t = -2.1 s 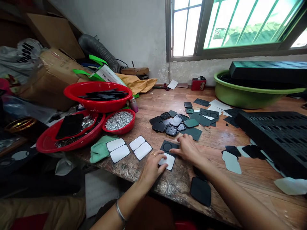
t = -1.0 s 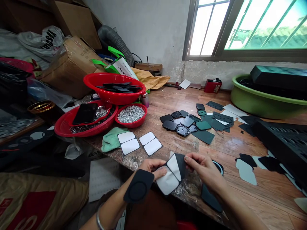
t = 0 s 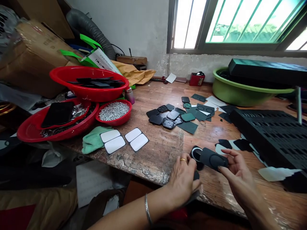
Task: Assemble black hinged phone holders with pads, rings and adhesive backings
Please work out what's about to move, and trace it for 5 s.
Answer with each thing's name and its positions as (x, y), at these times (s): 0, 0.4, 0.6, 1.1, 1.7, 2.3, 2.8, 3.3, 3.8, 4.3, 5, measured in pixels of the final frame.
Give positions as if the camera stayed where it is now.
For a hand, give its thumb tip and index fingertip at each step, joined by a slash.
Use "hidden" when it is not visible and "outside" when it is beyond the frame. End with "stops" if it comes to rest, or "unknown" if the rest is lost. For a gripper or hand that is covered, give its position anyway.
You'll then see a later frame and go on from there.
black ring-embossed pad: (214, 159) (203, 168) (194, 172) (189, 164) (184, 173) (182, 174) (182, 173) (181, 173) (180, 170) (185, 176) (183, 177)
black ring-embossed pad: hidden hidden (146, 178) (141, 176) (143, 181) (143, 182) (144, 184) (145, 190) (148, 188) (142, 184) (144, 185)
black hinged phone holder with silver ring: (196, 163) (185, 164) (176, 165) (171, 162) (170, 185) (170, 185) (170, 186) (171, 186) (173, 181) (170, 186) (171, 187)
right hand: (215, 163)/(221, 151) (208, 164)/(208, 155) (198, 168)/(197, 156) (203, 163)/(203, 170) (193, 169)/(193, 173) (190, 170)/(190, 174) (189, 170)/(195, 178) (190, 171)/(193, 180) (191, 182)/(189, 185) (195, 172)/(198, 181) (192, 173)/(191, 179)

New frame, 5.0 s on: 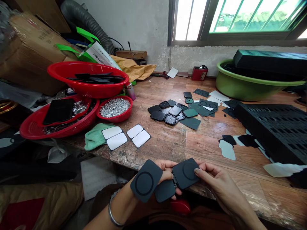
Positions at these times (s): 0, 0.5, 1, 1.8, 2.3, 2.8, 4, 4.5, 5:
black ring-embossed pad: (186, 173) (185, 172) (185, 169) (187, 170) (124, 105) hidden hidden hidden hidden
black ring-embossed pad: (146, 181) (147, 182) (148, 185) (148, 188) (95, 125) (75, 76) hidden (178, 167) (169, 179)
black hinged phone holder with silver ring: (174, 183) (173, 183) (174, 181) (176, 183) (121, 114) hidden hidden hidden hidden
black hinged phone holder: hidden hidden hidden hidden hidden hidden (173, 122) (215, 154) (196, 162)
left hand: (182, 176)/(186, 168) (181, 173)/(184, 168) (182, 171)/(185, 164) (181, 176)/(184, 165) (117, 114)/(126, 115) (86, 61)/(83, 57) (164, 125)/(167, 118) (182, 148)/(195, 143) (178, 156)/(176, 145)
right hand: (195, 169)/(194, 175) (194, 169)/(195, 176) (194, 167)/(197, 176) (185, 166)/(191, 163) (197, 155)/(193, 163) (197, 159)/(196, 169) (216, 152)/(213, 153) (210, 161)/(201, 157) (189, 185)/(187, 163)

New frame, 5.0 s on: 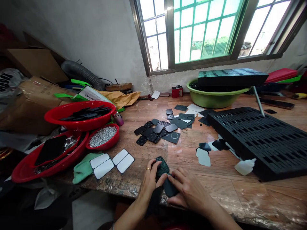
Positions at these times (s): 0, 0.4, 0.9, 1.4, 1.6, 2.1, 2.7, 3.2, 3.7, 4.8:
black ring-embossed pad: (154, 200) (154, 196) (149, 194) hidden hidden hidden hidden hidden hidden hidden
black hinged phone holder: (166, 177) (166, 174) (159, 175) (158, 174) (157, 173) (150, 170) stops
black hinged phone holder: hidden (167, 129) (164, 135) (183, 167) (174, 178) (174, 181) (173, 177) (167, 178) (163, 171) (163, 171)
black hinged phone holder: hidden hidden hidden hidden (154, 130) (155, 133) (186, 179) (185, 184) (184, 179) (181, 181)
black hinged phone holder: hidden hidden hidden hidden hidden (144, 135) (144, 135) (144, 135) (143, 135) (200, 183)
dark sheet with two ring pads: (171, 137) (171, 137) (171, 137) (171, 137) (168, 145) (173, 149) stops
left hand: (162, 174)/(160, 162) (163, 174)/(166, 162) (153, 171)/(162, 165) (154, 168)/(160, 164) (153, 169)/(160, 163) (173, 192)/(177, 174) (167, 181)/(173, 173) (172, 196)/(176, 175) (177, 199)/(184, 184) (181, 203)/(185, 174)
right hand: (171, 203)/(167, 179) (175, 143)/(172, 138) (170, 139)/(171, 137) (189, 150)/(183, 155) (171, 151)/(167, 154) (159, 136)/(155, 135) (198, 181)/(188, 177) (187, 171)/(180, 172) (156, 135)/(150, 132) (196, 159)/(194, 157)

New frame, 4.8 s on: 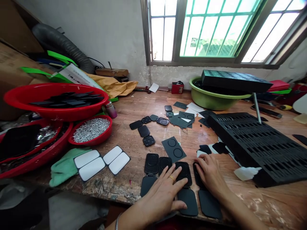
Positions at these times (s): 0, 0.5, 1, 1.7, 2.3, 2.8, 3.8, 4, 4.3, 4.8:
black hinged phone holder: (165, 167) (165, 167) (165, 167) (165, 167) (165, 167) (165, 167) (165, 167) (165, 167) (167, 161) (166, 170)
black hinged phone holder: (186, 188) (182, 182) (182, 182) (182, 182) (182, 182) (182, 182) (182, 182) (182, 182) (183, 181) (182, 176)
black hinged phone holder: (146, 135) (142, 137) (124, 156) (134, 173) stops
black hinged phone holder: (159, 119) (159, 119) (159, 119) (158, 120) (206, 150) (223, 196) (218, 191) (217, 192) (214, 186) (216, 184)
dark sheet with two ring pads: (174, 149) (174, 149) (174, 149) (174, 149) (174, 149) (174, 149) (166, 134) stops
pale backing paper scrap: (201, 154) (201, 154) (201, 154) (201, 154) (201, 154) (201, 154) (208, 137) stops
left hand: (183, 209)/(188, 179) (150, 176)/(149, 161) (131, 159)/(132, 150) (140, 175)/(139, 162) (211, 217)/(213, 191) (205, 221)/(209, 189) (161, 139)/(163, 133) (176, 172)/(178, 157) (181, 195)/(186, 172) (166, 184)/(168, 163)
right hand: (197, 162)/(195, 159) (149, 145)/(147, 141) (143, 188)/(136, 182) (162, 126)/(165, 123) (228, 151)/(222, 146) (218, 174)/(218, 164) (210, 146)/(208, 139) (211, 177)/(206, 166) (214, 184)/(208, 168) (245, 179)/(253, 174)

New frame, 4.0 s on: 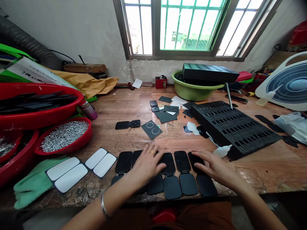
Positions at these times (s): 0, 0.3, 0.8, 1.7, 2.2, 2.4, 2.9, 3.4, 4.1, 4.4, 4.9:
black hinged phone holder: (154, 180) (153, 155) (154, 164) (154, 167) stops
black hinged phone holder: (170, 176) (169, 170) (168, 166) stops
white glue bottle: (222, 151) (222, 151) (222, 151) (215, 153) (213, 145) (208, 143) (205, 143) (204, 142) (211, 145) (214, 153) (214, 150)
left hand: (164, 164)/(165, 150) (170, 184)/(174, 162) (156, 177)/(156, 157) (206, 188)/(198, 166) (203, 188)/(197, 166) stops
right hand: (195, 162)/(191, 154) (198, 168)/(193, 154) (222, 158)/(228, 153) (216, 158)/(216, 152) (218, 142)/(216, 143) (210, 140)/(208, 140) (205, 139)/(205, 140) (204, 138)/(204, 141) (211, 140)/(212, 143) (216, 149)/(215, 150) (215, 146)/(215, 149)

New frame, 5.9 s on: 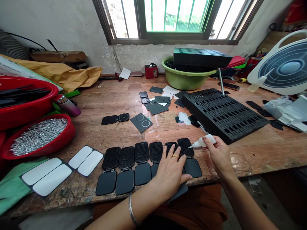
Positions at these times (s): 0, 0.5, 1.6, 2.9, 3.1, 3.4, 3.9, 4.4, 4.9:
black ring-embossed pad: (179, 192) (166, 209) (166, 208) (151, 212) (151, 211) (152, 211) (134, 216) (135, 214) (136, 214)
white glue bottle: (203, 142) (182, 136) (173, 140) (166, 140) (158, 145) (157, 137) (151, 135) (147, 134) (138, 141)
left hand: (192, 178)/(187, 156) (181, 189)/(177, 163) (180, 188)/(176, 164) (163, 187)/(158, 163) (162, 187)/(158, 163) (163, 187)/(158, 163) (146, 188)/(142, 165) (148, 188)/(143, 164) (149, 189)/(143, 165)
right hand: (204, 138)/(205, 139) (181, 132)/(183, 134) (170, 139)/(173, 141) (161, 140)/(167, 142) (155, 144)/(161, 147) (153, 136)/(159, 138) (146, 132)/(153, 134) (142, 136)/(149, 136) (133, 141)/(138, 141)

